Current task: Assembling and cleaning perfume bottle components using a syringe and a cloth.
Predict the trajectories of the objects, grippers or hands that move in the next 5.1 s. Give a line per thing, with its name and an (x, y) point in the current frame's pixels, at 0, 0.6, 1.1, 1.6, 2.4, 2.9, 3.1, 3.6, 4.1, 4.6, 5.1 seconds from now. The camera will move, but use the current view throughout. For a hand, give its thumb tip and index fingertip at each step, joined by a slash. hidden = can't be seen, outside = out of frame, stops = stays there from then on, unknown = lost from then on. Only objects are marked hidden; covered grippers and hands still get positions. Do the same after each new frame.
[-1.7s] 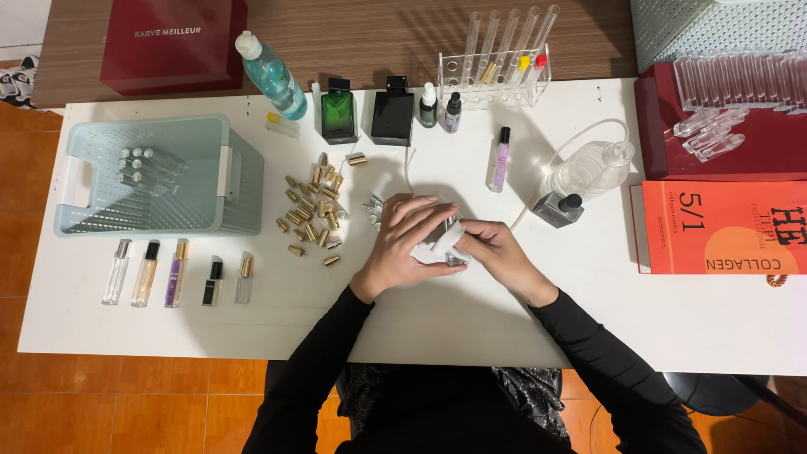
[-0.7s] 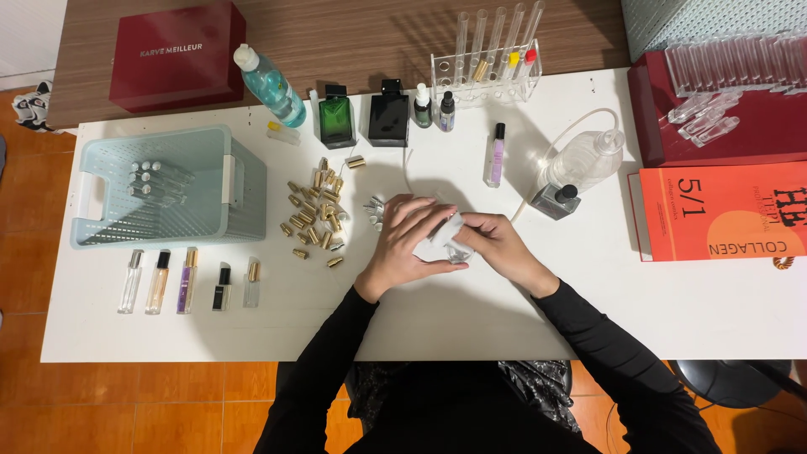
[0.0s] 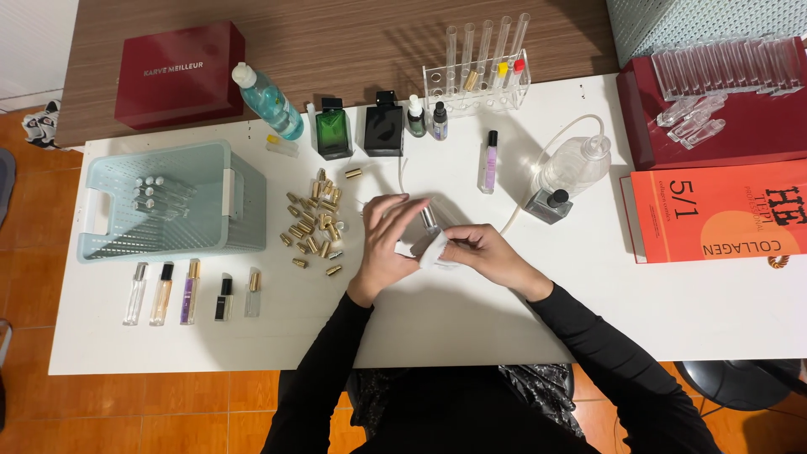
clear glass perfume bottle with silver cap: (434, 232) (448, 248) (441, 242) (438, 230) (448, 247) (448, 246) (447, 242) (431, 223) (434, 227) (437, 235) (436, 236)
white cleaning cloth: (431, 248) (438, 243) (445, 239) (439, 240) (447, 252) (448, 247) (448, 242) (439, 241) (434, 239) (436, 242) (437, 247)
left hand: (435, 242)/(423, 200) (455, 267)/(445, 219) (454, 263)/(440, 212) (446, 254)/(431, 204) (452, 275)/(452, 219) (457, 271)/(451, 217) (454, 267)/(441, 213) (444, 240)/(419, 196) (428, 240)/(423, 199) (445, 247)/(434, 205) (429, 242)/(438, 211)
right hand: (443, 250)/(432, 246) (448, 241)/(438, 236) (448, 235)/(441, 232) (447, 241)/(432, 239) (457, 234)/(442, 234) (458, 236)/(449, 244) (458, 232)/(446, 241) (444, 243)/(434, 243) (441, 245)/(434, 242) (446, 245)/(438, 238) (444, 243)/(449, 246)

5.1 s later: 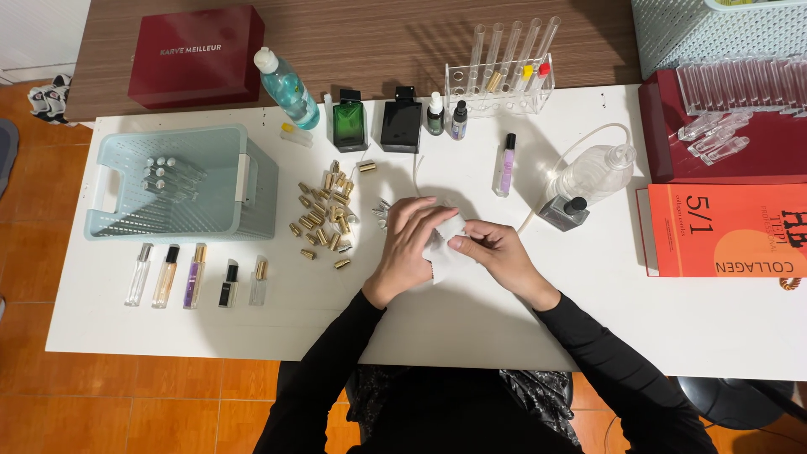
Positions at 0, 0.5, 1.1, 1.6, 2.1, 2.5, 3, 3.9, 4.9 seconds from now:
clear glass perfume bottle with silver cap: (446, 236) (445, 234) (446, 241) (451, 244) (446, 230) (445, 239) (450, 251) (461, 249) (465, 260)
white cleaning cloth: (445, 247) (445, 244) (451, 257) (453, 255) (449, 250) (449, 251) (456, 259) (483, 222) (465, 245)
left hand: (438, 242)/(451, 211) (425, 244)/(450, 208) (452, 253)/(447, 211) (440, 247)/(460, 218) (457, 256)/(447, 207) (448, 252)/(453, 214) (459, 266)/(464, 224) (471, 278)/(455, 219) (468, 282)/(456, 236)
right hand: (453, 244)/(457, 247) (451, 244)/(453, 248) (457, 249)/(449, 247) (462, 241)/(450, 236) (455, 246)/(446, 244) (457, 245)/(448, 243) (471, 245)/(453, 238) (479, 231)/(476, 214) (473, 247)/(458, 251)

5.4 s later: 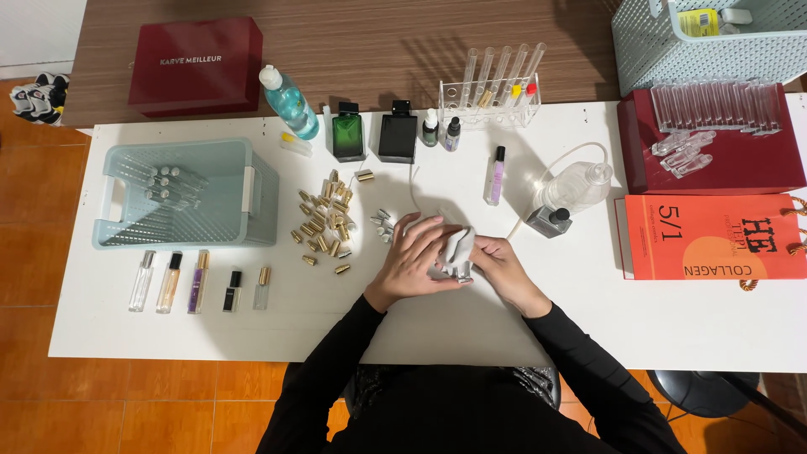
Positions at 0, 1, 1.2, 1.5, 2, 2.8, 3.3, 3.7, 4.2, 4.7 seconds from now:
clear glass perfume bottle with silver cap: (462, 260) (462, 259) (463, 261) (460, 261) (447, 244) (443, 236) (453, 242) (448, 234) (455, 247) (453, 246)
left hand: (465, 282)/(459, 233) (468, 283)/(457, 228) (469, 285)/(458, 228) (469, 283)/(461, 230) (457, 258)/(445, 215) (454, 251)/(438, 208) (460, 266)/(449, 216) (452, 251)/(436, 204) (454, 263)/(450, 220) (458, 264)/(454, 222)
right hand: (468, 250)/(453, 248) (469, 251)/(456, 254) (469, 253)/(452, 244) (467, 250)/(451, 250) (459, 261)/(446, 249) (457, 257)/(447, 245) (469, 241)/(463, 234) (477, 244)/(462, 232) (459, 248)/(454, 253) (456, 258)/(448, 251)

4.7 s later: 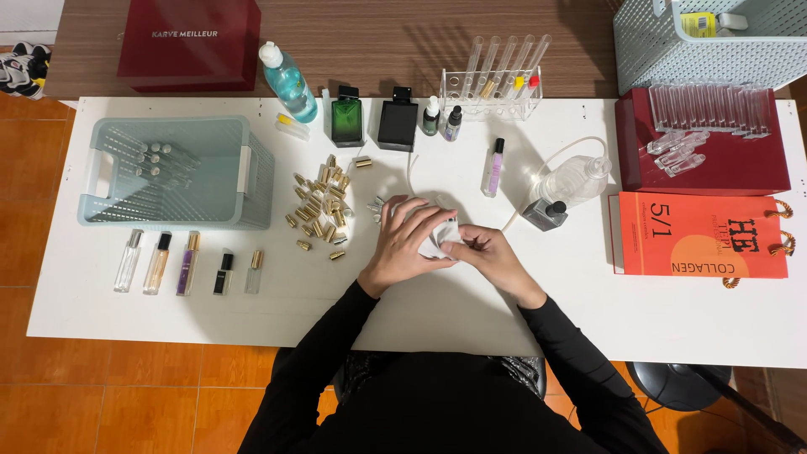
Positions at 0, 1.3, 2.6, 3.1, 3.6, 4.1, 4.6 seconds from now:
clear glass perfume bottle with silver cap: (448, 237) (438, 220) (443, 235) (444, 236) (443, 234) (443, 232) (454, 262)
white cleaning cloth: (443, 238) (438, 236) (439, 245) (439, 248) (440, 248) (442, 247) (462, 256)
left hand: (452, 255)/(450, 212) (439, 241)/(433, 194) (445, 255)/(446, 209) (447, 250)/(442, 208) (444, 247)/(442, 206) (447, 245)/(441, 202) (462, 292)/(465, 221)
right hand: (450, 249)/(442, 242) (468, 238)/(454, 223) (444, 250)/(437, 236) (446, 250)/(439, 236) (446, 243)/(441, 233) (445, 243)/(439, 234) (467, 238)/(446, 245)

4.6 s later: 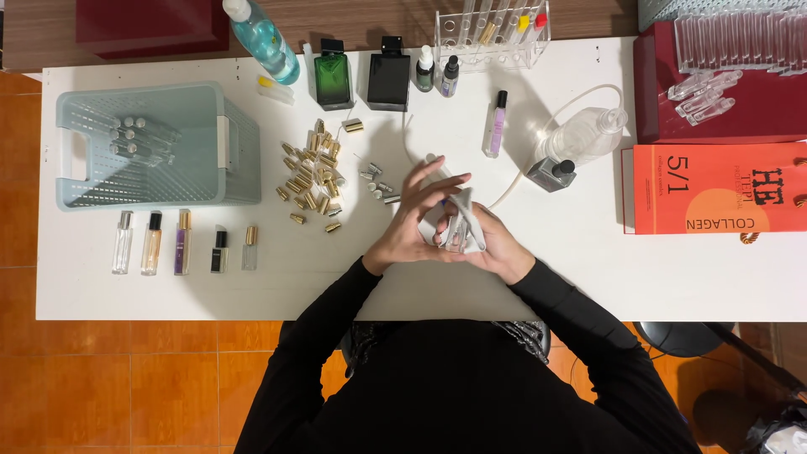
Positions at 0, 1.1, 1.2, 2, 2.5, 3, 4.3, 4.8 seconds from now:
white cleaning cloth: (464, 221) (454, 236) (455, 243) (456, 250) (454, 246) (448, 246) stops
left hand: (464, 262)/(466, 184) (460, 257)/(458, 201) (466, 271)/(458, 210) (453, 245)/(457, 204) (463, 255)/(449, 196) (459, 256)/(448, 197) (458, 258)/(452, 201) (454, 252)/(443, 194)
right hand: (469, 201)/(447, 209) (459, 225)/(457, 223) (457, 225)/(444, 228) (460, 238)/(446, 230) (459, 241)/(446, 230) (453, 239)/(443, 226) (452, 242)/(442, 242) (450, 249)/(441, 246)

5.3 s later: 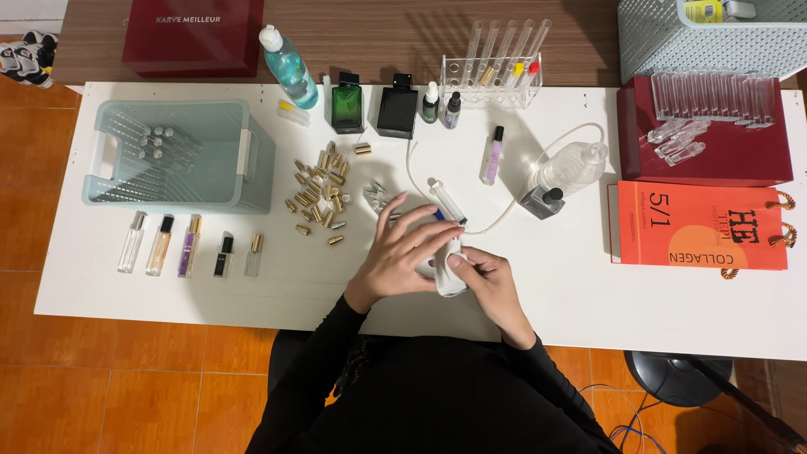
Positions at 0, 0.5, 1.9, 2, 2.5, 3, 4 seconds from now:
left hand: (456, 284)/(454, 227) (457, 283)/(457, 225) (448, 284)/(455, 217) (448, 280)/(454, 222) (449, 280)/(455, 234) (452, 288)/(459, 244) (454, 284)/(449, 232)
right hand: (451, 264)/(440, 263) (451, 261)/(441, 260) (452, 270)/(437, 267) (451, 269)/(440, 268) (449, 272)/(450, 281) (451, 265)/(445, 267) (450, 270)/(446, 276)

